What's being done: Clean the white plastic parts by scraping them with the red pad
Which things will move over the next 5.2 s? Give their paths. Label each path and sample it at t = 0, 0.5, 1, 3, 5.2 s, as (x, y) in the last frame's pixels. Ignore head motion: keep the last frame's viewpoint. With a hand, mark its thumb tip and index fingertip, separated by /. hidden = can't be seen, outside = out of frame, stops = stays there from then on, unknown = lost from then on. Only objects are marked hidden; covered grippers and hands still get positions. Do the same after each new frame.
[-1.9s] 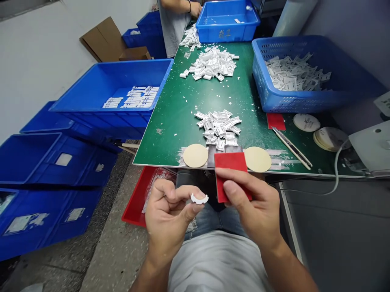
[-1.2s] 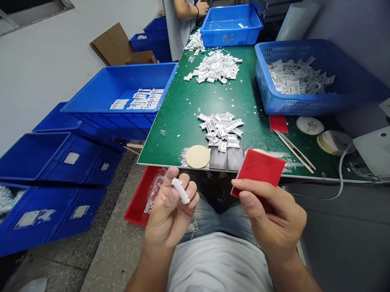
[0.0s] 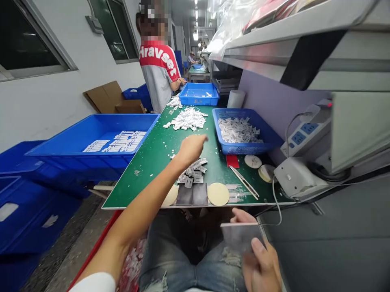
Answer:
red sanding pad: (243, 238) (229, 219) (202, 217) (164, 213) (165, 226)
white plastic part: hidden hidden hidden (154, 228) (156, 239)
left hand: (210, 144)/(210, 139) (195, 154)/(193, 150) unknown
right hand: (252, 230)/(237, 216) (238, 205)/(220, 197) (205, 210)/(202, 203) (168, 223)/(161, 214) (167, 222)/(158, 220)

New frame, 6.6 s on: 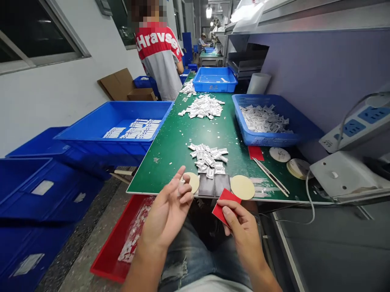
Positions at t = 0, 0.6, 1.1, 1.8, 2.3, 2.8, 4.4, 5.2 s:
red sanding pad: (226, 207) (220, 202) outside (228, 196) (208, 196) (226, 196) (233, 188) outside
white plastic part: (182, 180) (189, 211) (186, 231) (184, 215) (191, 221) (179, 215) hidden (192, 204)
left hand: (178, 179)/(183, 168) (187, 201)/(189, 192) (186, 220)/(192, 211) (188, 219)/(180, 202) (201, 221)/(167, 227) (188, 216)/(181, 212) unknown
right hand: (223, 206)/(215, 205) (223, 207)/(216, 192) (201, 281)/outside (230, 196)/(221, 187) (208, 204)/(204, 193) (223, 196)/(215, 187) (227, 189)/(224, 180) outside

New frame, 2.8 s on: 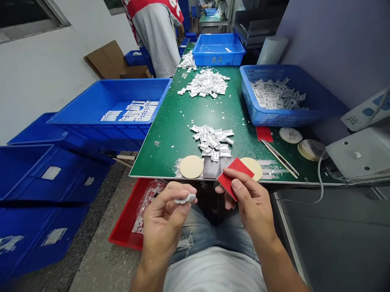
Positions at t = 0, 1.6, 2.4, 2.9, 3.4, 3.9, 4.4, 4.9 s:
red sanding pad: (235, 178) (242, 170) (228, 284) (262, 222) (285, 191) (286, 190) (242, 200) (215, 188)
white plastic part: (185, 199) hidden (199, 188) (229, 190) (277, 86) hidden hidden hidden
white plastic part: hidden hidden hidden hidden hidden hidden (202, 190) (202, 198)
right hand: (232, 178)/(223, 170) (236, 172)/(232, 162) outside (272, 202)/(251, 188) (291, 205)/(264, 178) (317, 186)/(287, 169) (247, 189)/(237, 184) (217, 199)/(207, 190)

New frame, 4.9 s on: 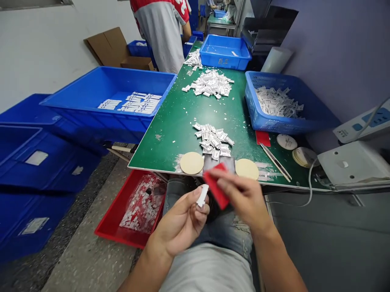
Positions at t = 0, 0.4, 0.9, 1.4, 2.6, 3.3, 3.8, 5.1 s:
red sanding pad: (219, 185) (219, 183) (228, 171) (218, 192) (235, 176) (241, 165) (257, 183) (289, 216)
white plastic part: (202, 195) (203, 196) (201, 192) (207, 202) (206, 196) (206, 198) (218, 196) hidden
left hand: (205, 193)/(204, 195) (201, 191)/(204, 189) (200, 203)/(173, 185) (205, 205)/(202, 211) (207, 200)/(197, 192) (204, 197)/(203, 190) (218, 197)/(203, 192) (236, 139)/(239, 140)
right hand: (220, 195)/(211, 186) (224, 179)/(218, 171) (222, 185)/(220, 173) (228, 182)/(219, 177) (241, 178)/(231, 168) (239, 175)/(229, 165) (263, 179)/(250, 173) (297, 219)/(280, 209)

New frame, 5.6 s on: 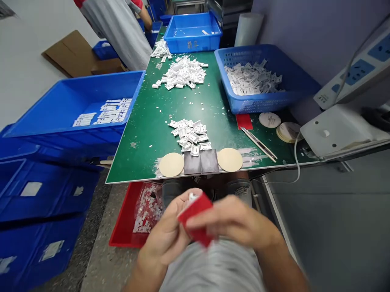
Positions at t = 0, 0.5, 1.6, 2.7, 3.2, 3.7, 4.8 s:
red sanding pad: (199, 219) (202, 194) (186, 246) (211, 181) (192, 199) (226, 163) (265, 189)
white plastic part: (193, 197) (180, 192) (176, 209) (194, 211) hidden hidden (219, 197)
left hand: (192, 197)/(194, 193) (184, 197)/(168, 182) (165, 199)/(174, 188) (190, 209)/(162, 191) unknown
right hand: (212, 229)/(191, 226) (201, 202)/(191, 194) (194, 230)/(174, 229) (201, 178)/(190, 164) (204, 186)/(195, 173) (218, 180)/(212, 169) (270, 190)/(251, 180)

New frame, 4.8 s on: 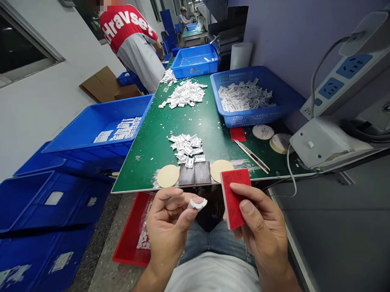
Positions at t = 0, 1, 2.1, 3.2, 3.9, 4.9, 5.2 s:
red sanding pad: (237, 197) (248, 216) (196, 165) (167, 187) (169, 208) (149, 245) (142, 259)
white plastic part: hidden hidden (148, 198) hidden (143, 208) (143, 224) (146, 215)
right hand: (239, 197)/(227, 189) (252, 215)/(240, 208) (194, 175)/(189, 165) (172, 193)/(164, 182) (154, 236)/(152, 205) unknown

